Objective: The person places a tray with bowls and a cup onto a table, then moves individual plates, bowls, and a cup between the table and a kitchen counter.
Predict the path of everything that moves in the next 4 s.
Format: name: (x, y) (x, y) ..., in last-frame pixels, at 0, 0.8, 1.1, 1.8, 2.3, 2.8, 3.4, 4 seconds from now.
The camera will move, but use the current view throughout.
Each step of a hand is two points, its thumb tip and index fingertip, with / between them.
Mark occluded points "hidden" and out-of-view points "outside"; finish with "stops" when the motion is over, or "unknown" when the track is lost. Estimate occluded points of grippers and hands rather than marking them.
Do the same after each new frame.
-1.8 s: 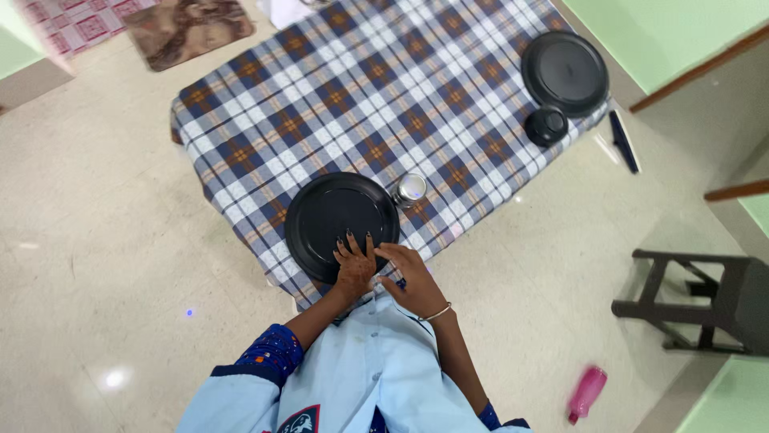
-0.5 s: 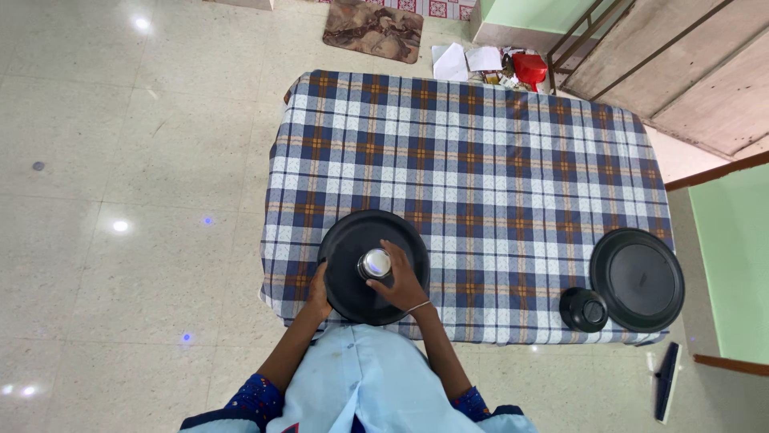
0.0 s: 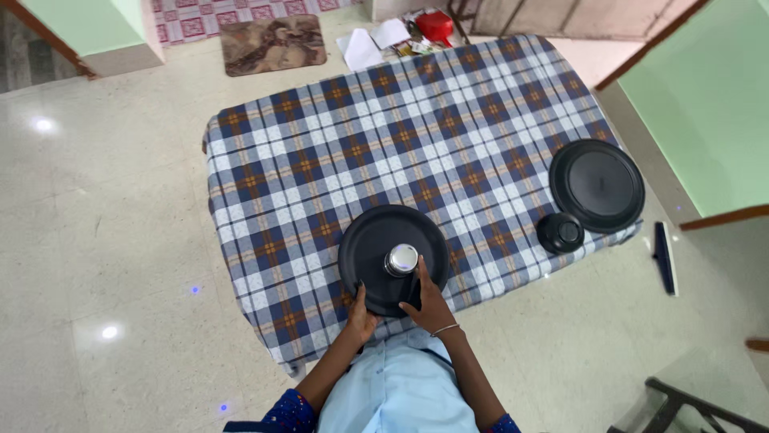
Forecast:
black round plate: (393, 260) (450, 230) stops
steel cup: (401, 260) (470, 221) stops
small black bowl: (560, 233) (560, 230) (517, 238) (407, 222) (407, 222) (407, 222) (407, 222) (414, 221)
black round plate: (597, 185) (597, 185) (597, 185) (597, 185) (595, 185) (597, 185) (517, 156) (484, 159)
left hand: (362, 279)/(377, 278) (467, 279)/(468, 297) (464, 280)/(468, 295) (462, 283)/(467, 292) (518, 276)/(508, 284) (518, 262)/(502, 269) (474, 258)/(474, 270) (426, 252)/(407, 266)
right hand: (400, 305)/(422, 255) (546, 240)/(582, 216) (515, 257)/(545, 217) (500, 256)/(503, 243) (616, 200)/(659, 202) (624, 186)/(672, 178) (554, 175)/(546, 177) (519, 182)/(547, 169)

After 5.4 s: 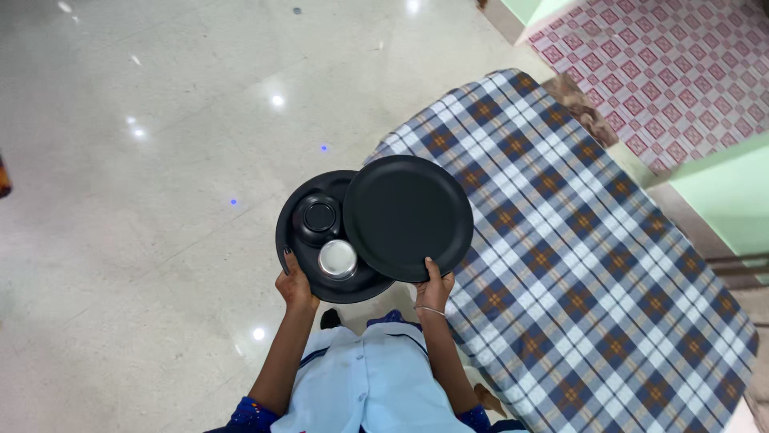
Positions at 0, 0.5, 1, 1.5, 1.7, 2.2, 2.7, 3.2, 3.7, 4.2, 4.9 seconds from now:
black round plate: (333, 237) (274, 159) (289, 23) outside outside outside outside outside outside outside outside
steel cup: (338, 259) (281, 179) (287, 42) outside outside outside outside outside outside outside outside
small black bowl: (317, 218) (249, 145) outside outside outside outside outside outside outside outside outside
black round plate: (408, 218) (327, 115) outside outside outside outside outside outside outside outside outside
left hand: (288, 252)/(304, 257) (230, 180)/(249, 188) (243, 22)/(260, 38) outside outside outside outside outside outside outside outside
right hand: (430, 258)/(431, 255) (357, 162)/(358, 164) (355, 34)/(356, 41) outside outside outside outside outside outside outside outside

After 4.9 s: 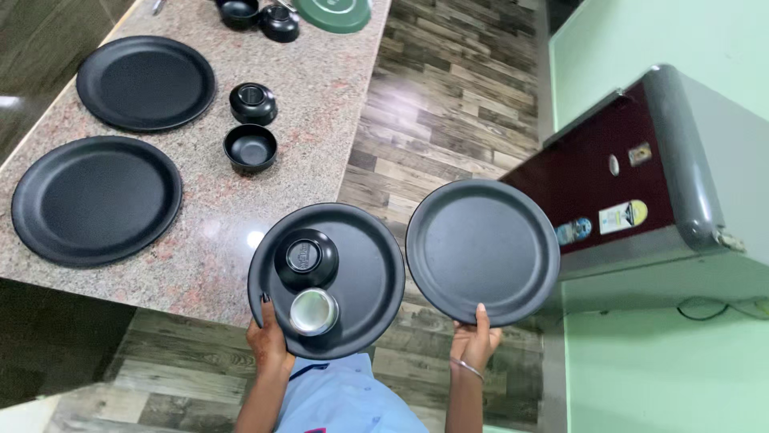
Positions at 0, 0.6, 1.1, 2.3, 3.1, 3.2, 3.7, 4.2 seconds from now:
black round plate: (327, 280) (302, 132) (333, 54) (306, 62) (304, 73) stops
steel cup: (314, 313) (301, 190) (336, 112) (302, 45) (220, 19) stops
small black bowl: (305, 259) (278, 110) (313, 33) (278, 36) (290, 43) (290, 43) (260, 60) (231, 52)
black round plate: (482, 253) (383, 56) outside outside stops
left hand: (267, 303)/(277, 299) (268, 182)/(270, 182) (317, 107)/(316, 111) (293, 109)/(295, 112) (299, 115)/(299, 128) (300, 115)/(302, 129) (304, 119)/(308, 136) (270, 142)/(257, 147)
right hand: (482, 305)/(484, 301) (423, 73)/(416, 52) (370, 2)/outside (319, 28)/(288, 1) (251, 22)/outside (264, 35)/(243, 4) (270, 68)/(235, 49) (240, 77)/(211, 33)

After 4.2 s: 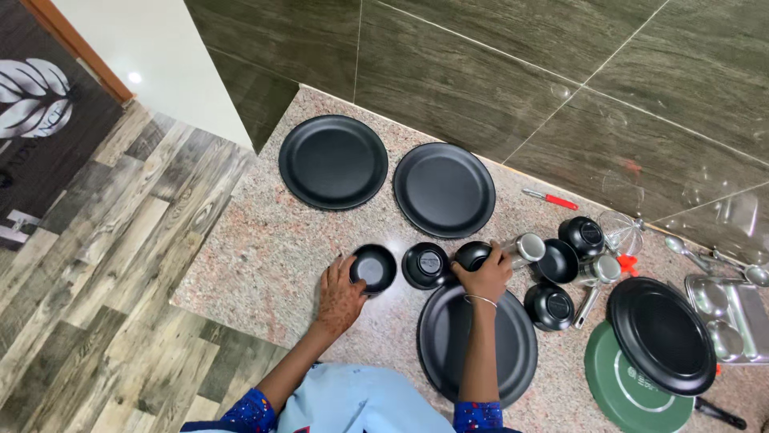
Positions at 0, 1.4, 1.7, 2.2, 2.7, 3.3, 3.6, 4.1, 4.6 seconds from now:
steel cup: (524, 250) (524, 250) (524, 250) (524, 250) (526, 248) (511, 244) (310, 330) outside outside
small black bowl: (425, 265) (374, 195) (349, 191) (326, 177) (366, 167) (348, 223) (282, 257) (103, 303) outside
black round plate: (333, 162) (333, 162) (335, 178) (327, 193) (343, 204) (332, 270) (263, 312) (68, 371) outside
small black bowl: (373, 268) (326, 289) (326, 289) (326, 289) (326, 289) (326, 289) (326, 289) (326, 289) hidden
left hand: (368, 295)/(362, 281) (315, 196)/(305, 204) (310, 208)/(303, 211) (304, 223)/(308, 222) (314, 256)/(317, 250) (314, 335)/(316, 336) (259, 385)/(262, 372) outside outside
right hand: (451, 269)/(491, 241) (349, 205)/(390, 178) (334, 196)/(373, 175) (401, 215)/(415, 204) (504, 251)/(531, 241) (514, 251)/(551, 249) (317, 348)/(322, 296) outside (15, 241)/(27, 209)

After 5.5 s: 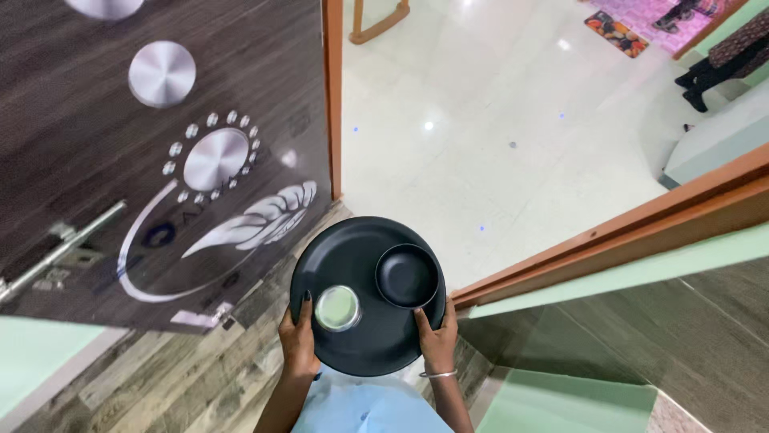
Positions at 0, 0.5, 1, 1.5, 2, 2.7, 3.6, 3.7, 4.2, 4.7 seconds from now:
steel cup: (338, 308) (399, 168) (428, 69) outside outside outside outside outside outside outside
small black bowl: (406, 275) (454, 157) (471, 53) outside outside outside outside outside outside outside
black round plate: (368, 296) (422, 173) (445, 70) outside outside outside outside outside outside outside
left hand: (305, 295)/(314, 288) (381, 162)/(379, 164) (410, 75)/(405, 81) outside/(393, 4) outside outside outside outside outside outside
right hand: (416, 304)/(432, 288) (460, 180)/(470, 180) (478, 68)/(491, 63) outside outside outside outside outside outside outside

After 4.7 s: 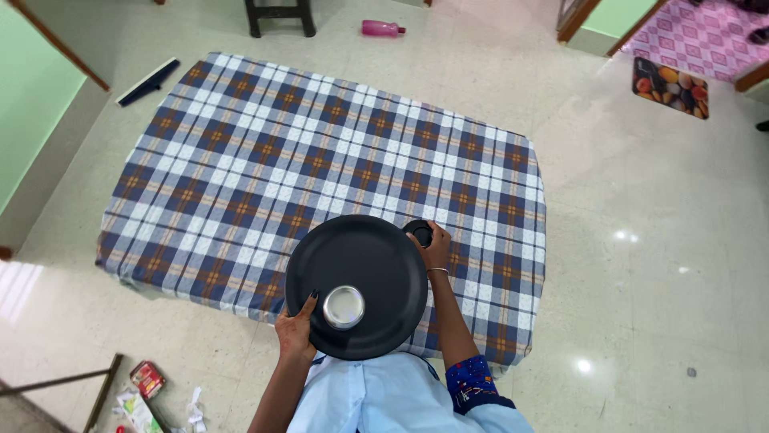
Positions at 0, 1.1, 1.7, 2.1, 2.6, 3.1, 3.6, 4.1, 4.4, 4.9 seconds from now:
steel cup: (344, 307) (348, 296) (398, 281) (399, 273) (399, 273) (399, 273) (399, 273) (399, 273) (399, 273) hidden
black round plate: (356, 286) (349, 275) (310, 254) (375, 263) (477, 306) (467, 292) (469, 282) stops
left hand: (314, 294)/(310, 290) (309, 281)/(308, 279) (279, 274)/(280, 275) (330, 289)/(331, 276) (456, 338)/(475, 336) (426, 317)/(460, 296) (449, 338)/(457, 294) (442, 339)/(457, 292) (437, 348)/(454, 297) (555, 417)/(583, 380)
right hand: (409, 233)/(431, 221) (331, 323)/(350, 277) (382, 293)/(411, 273) (404, 293)/(429, 273) (555, 353)/(561, 326) (499, 336)/(504, 318) (460, 314)/(471, 287) (455, 309)/(474, 285) (443, 332)/(466, 302) (605, 430)/(624, 416)

